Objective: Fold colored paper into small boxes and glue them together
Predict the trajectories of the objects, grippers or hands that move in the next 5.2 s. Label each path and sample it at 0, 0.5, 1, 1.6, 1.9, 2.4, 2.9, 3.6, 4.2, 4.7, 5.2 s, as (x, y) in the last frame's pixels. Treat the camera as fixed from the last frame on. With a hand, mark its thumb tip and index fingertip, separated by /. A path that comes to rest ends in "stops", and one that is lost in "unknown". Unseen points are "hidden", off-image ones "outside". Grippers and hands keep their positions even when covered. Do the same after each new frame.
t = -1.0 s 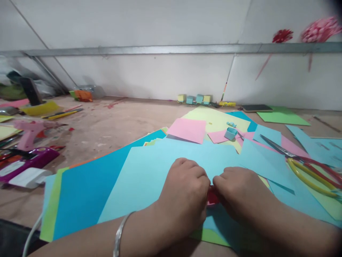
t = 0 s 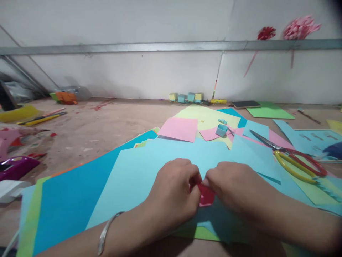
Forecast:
pink paper box: (205, 193) (196, 177) (192, 187) (191, 183) (199, 155) (211, 138) stops
left hand: (190, 184)/(194, 189) (187, 171)/(196, 174) (185, 179)/(196, 181) (184, 174)/(195, 178) (194, 155)/(190, 138) (197, 173)/(196, 152) (199, 178)/(199, 159) stops
right hand: (214, 181)/(219, 192) (211, 178)/(212, 187) (203, 187)/(207, 197) (208, 184)/(209, 196) (206, 160)/(211, 167) (218, 140)/(214, 143) (205, 168)/(202, 169) (206, 169)/(200, 168) (215, 166)/(211, 169) outside/(324, 156) outside

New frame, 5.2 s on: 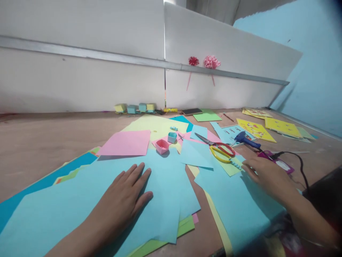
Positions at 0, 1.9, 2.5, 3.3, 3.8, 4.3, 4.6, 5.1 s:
small pleated blue paper strip: (237, 165) (160, 172) (152, 171) stops
blue hot glue gun: (246, 140) hidden (201, 156) (194, 167) (193, 169) stops
left hand: (149, 190)/(150, 171) (140, 186)/(143, 180) (138, 177)/(141, 171) stops

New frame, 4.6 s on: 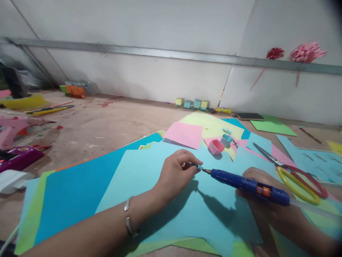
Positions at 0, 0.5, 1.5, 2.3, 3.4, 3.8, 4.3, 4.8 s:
small pleated blue paper strip: (197, 166) (197, 168) (197, 168) (197, 168) (197, 169) (198, 169) (194, 163) (218, 153)
blue hot glue gun: (250, 186) (251, 189) (251, 189) (253, 191) (251, 191) (247, 190) (295, 166) (331, 179)
left hand: (196, 168)/(202, 166) (197, 169)/(202, 167) (196, 169)/(202, 168) (197, 169)/(202, 167) (197, 170)/(203, 168) (196, 171)/(203, 169) (195, 164)/(200, 163) (225, 157)/(220, 158)
right hand: (237, 188)/(244, 195) (237, 189)/(245, 196) (237, 190)/(244, 194) (239, 189)/(244, 197) (241, 190)/(247, 197) (238, 189)/(246, 196) (295, 172)/(296, 171) (325, 174)/(319, 171)

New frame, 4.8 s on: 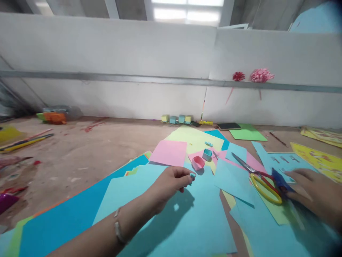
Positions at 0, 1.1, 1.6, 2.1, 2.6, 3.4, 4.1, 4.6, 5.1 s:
light blue paper box: (207, 155) (206, 154) (203, 140) (206, 141) (209, 142) (211, 145) (208, 147) (208, 149) (204, 154)
small pleated blue paper strip: (192, 176) (218, 140) hidden hidden hidden hidden hidden hidden hidden
blue hot glue gun: (281, 183) (291, 193) stops
left hand: (196, 180)/(194, 179) (205, 159)/(207, 150) (201, 146)/(205, 140) (204, 146)/(208, 141) (206, 147)/(211, 140) (204, 150)/(207, 135) (201, 150)/(203, 135) (196, 142)/(199, 128) (205, 134)/(202, 133)
right hand: (274, 181)/(273, 177) (214, 140)/(214, 142) (210, 140)/(206, 144) (213, 138)/(211, 145) (214, 135)/(211, 137) (216, 147)/(206, 137) (214, 150)/(203, 139) (213, 151)/(203, 134) (211, 154)/(199, 146)

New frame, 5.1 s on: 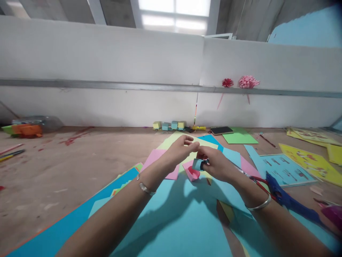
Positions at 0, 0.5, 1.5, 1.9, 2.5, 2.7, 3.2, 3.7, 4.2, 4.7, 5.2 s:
light blue paper box: (199, 165) (189, 216) (188, 227) (187, 222) (187, 217) (186, 217) (186, 216) (186, 217) (187, 216) (183, 216) (183, 216)
blue hot glue gun: (289, 199) (289, 199) (280, 194) (279, 203) (277, 229) (275, 212) (243, 243) (238, 244) (242, 244) (308, 171) (292, 191)
left hand: (199, 144)/(196, 142) (197, 217)/(197, 202) (197, 222)/(196, 211) (193, 220)/(192, 199) (196, 222)/(195, 202) (196, 223)/(195, 206) (195, 223)/(195, 200) (196, 224)/(196, 200) (195, 224)/(196, 202) (192, 217)/(193, 199) (193, 221)/(193, 200)
right hand: (206, 164)/(193, 157) (204, 208)/(196, 199) (289, 199)/(279, 188) unknown

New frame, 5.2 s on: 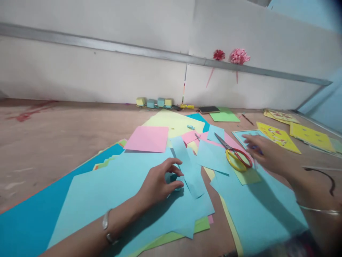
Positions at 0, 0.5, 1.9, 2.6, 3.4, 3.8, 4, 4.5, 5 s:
pink paper box: (179, 146) (179, 146) (185, 173) (183, 178) (178, 172) (182, 173) (185, 174) (184, 169) (189, 168)
light blue paper box: (171, 178) (172, 180) (171, 179) hidden hidden hidden (181, 178) (173, 169) (180, 176)
long light blue paper strip: (188, 166) (200, 161) (239, 133) stops
left hand: (180, 182)/(180, 166) (180, 182)/(180, 166) (179, 175)/(183, 174) (180, 173)/(181, 179) (181, 176)/(173, 180) (188, 187)/(180, 182) (191, 197)/(185, 174) (167, 177)/(178, 166) (176, 174)/(188, 172)
right hand: (245, 148)/(239, 139) (205, 145)/(203, 140) (190, 178)/(185, 164) (181, 182)/(180, 168) (178, 175)/(175, 161) (177, 177)/(175, 164) (177, 180)/(175, 167) (179, 175)/(179, 159) (186, 170)/(180, 158)

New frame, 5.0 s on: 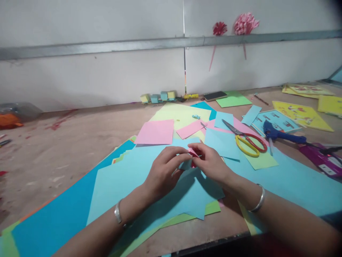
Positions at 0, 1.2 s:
left hand: (182, 162)/(192, 159) (190, 171)/(204, 165)

